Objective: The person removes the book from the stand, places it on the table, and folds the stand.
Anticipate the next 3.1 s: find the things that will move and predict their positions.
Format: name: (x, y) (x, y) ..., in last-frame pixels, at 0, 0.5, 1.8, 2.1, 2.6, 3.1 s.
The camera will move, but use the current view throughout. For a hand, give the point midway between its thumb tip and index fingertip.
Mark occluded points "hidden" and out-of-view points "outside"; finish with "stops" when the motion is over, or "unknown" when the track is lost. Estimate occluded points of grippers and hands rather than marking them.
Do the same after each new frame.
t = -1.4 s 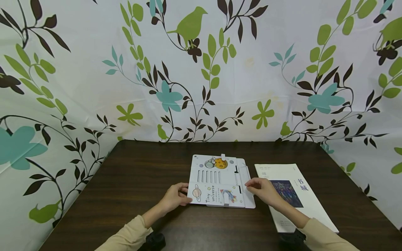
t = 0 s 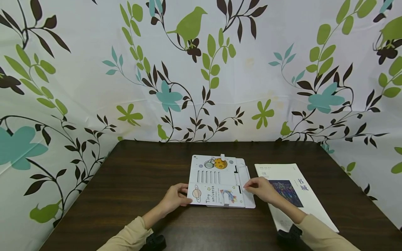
right hand: (245, 192) (243, 193) (224, 204) (224, 203) (223, 180) (227, 162)

